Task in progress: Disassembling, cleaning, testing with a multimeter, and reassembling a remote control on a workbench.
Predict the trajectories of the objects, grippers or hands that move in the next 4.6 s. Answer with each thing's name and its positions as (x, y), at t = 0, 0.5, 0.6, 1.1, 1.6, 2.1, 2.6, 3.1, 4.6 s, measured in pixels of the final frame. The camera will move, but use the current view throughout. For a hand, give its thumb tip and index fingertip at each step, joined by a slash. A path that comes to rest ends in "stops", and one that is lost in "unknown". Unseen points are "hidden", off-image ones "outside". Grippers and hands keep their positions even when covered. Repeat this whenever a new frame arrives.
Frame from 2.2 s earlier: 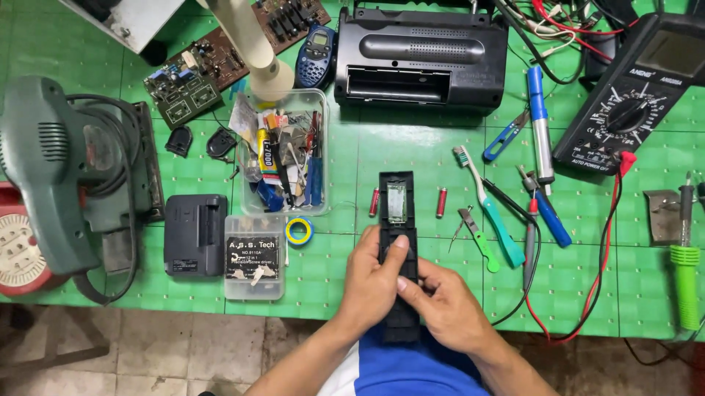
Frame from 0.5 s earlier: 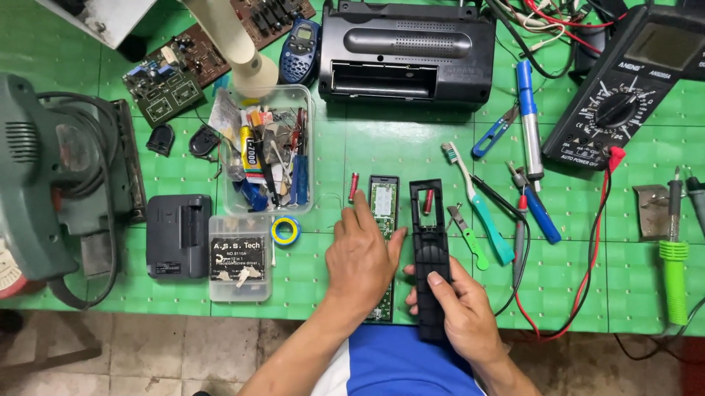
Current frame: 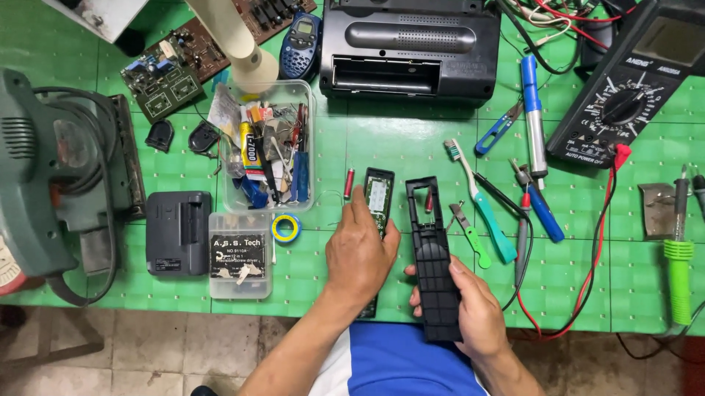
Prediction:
black remote back cover: (434, 260) (432, 256) (431, 252) (417, 242) (425, 242) (426, 247) (426, 251) (429, 249) (412, 242)
left hand: (391, 224)/(358, 186) (390, 217)/(359, 188) (390, 212)/(358, 187) (392, 204)/(368, 180) (382, 205)/(371, 184) (380, 201)/(369, 176) (375, 191)/(372, 168) (362, 173)/(358, 160) (353, 191)/(369, 175)
right hand: (452, 264)/(418, 260) (448, 259)/(418, 256) (427, 265)/(416, 254) (391, 270)/(402, 238) (400, 272)/(409, 240) (403, 279)/(410, 258) (403, 283)/(410, 268) (405, 288)/(415, 274) (404, 262)/(430, 220)

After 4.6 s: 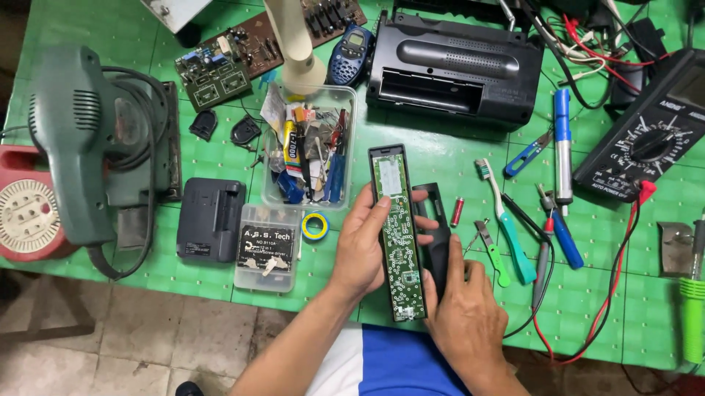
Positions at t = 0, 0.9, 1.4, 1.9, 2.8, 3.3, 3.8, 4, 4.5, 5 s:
black remote back cover: (436, 255) (468, 288) stops
remote front half with green circuit board: (399, 233) (411, 233) (410, 252) (414, 258) (428, 239) (432, 231) (428, 232) (426, 233) stops
left hand: (388, 199)/(404, 186) (403, 202)/(416, 188) (402, 195)/(394, 158) (406, 199)/(400, 172) (413, 221)/(438, 181) (410, 219)/(372, 152) (400, 182)/(394, 154) (400, 187)/(393, 159) (409, 193)/(390, 169) (405, 189)/(384, 170)
right hand: (424, 274)/(455, 236) (413, 261)/(426, 279) (411, 276)/(407, 263) (420, 278)/(412, 254) (437, 253)/(420, 239) (444, 250)/(429, 242) (444, 257)/(430, 246) (447, 259)/(443, 226) stops

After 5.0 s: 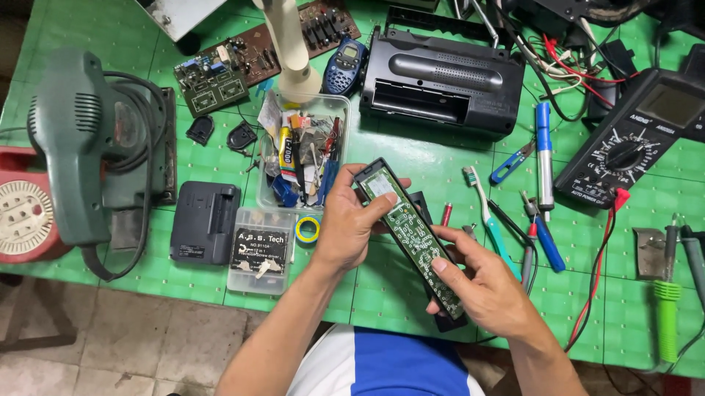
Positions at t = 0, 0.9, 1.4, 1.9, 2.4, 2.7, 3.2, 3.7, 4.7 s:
remote front half with green circuit board: (411, 239) (397, 216) (412, 234) (436, 235) (424, 214) (403, 182) (412, 180) (415, 194) (416, 188)
left hand: (395, 193)/(376, 175) (352, 199)/(327, 190) (362, 244)/(338, 235) (408, 278)/(410, 252) (430, 225)/(444, 190) (412, 191)/(416, 156) (419, 186)/(427, 155) (422, 186)/(425, 158) (423, 191)/(419, 149)
right hand: (434, 262)/(427, 228) (460, 236)/(467, 219) (477, 224)/(483, 196) (471, 191)/(471, 164) (446, 159)/(446, 128) (447, 211)/(439, 229) (414, 233)/(413, 244) (424, 253)/(419, 261) (420, 247)/(413, 243)

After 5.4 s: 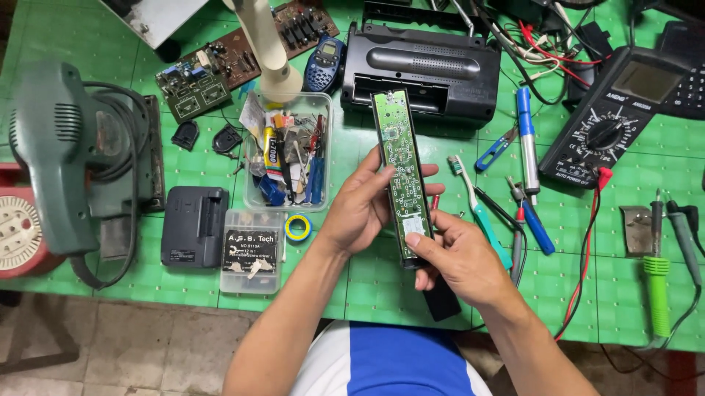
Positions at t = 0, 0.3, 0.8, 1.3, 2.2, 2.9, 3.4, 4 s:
remote front half with green circuit board: (402, 178) (401, 184) (407, 161) (417, 155) (403, 171) (398, 190) (396, 191) (448, 164)
left hand: (393, 169)/(406, 137) (381, 165)/(408, 144) (383, 135)/(418, 126) (394, 131)/(427, 130) (390, 136)/(406, 112) (387, 121)/(398, 117) (399, 127)/(399, 118) (378, 121)/(388, 105)
right hand: (408, 235)/(406, 236) (419, 228)/(408, 245) (420, 227)/(427, 194) (433, 200)/(429, 185) (435, 224)/(421, 225) (427, 251)/(419, 249) (416, 259)/(411, 260) (478, 213)/(500, 208)

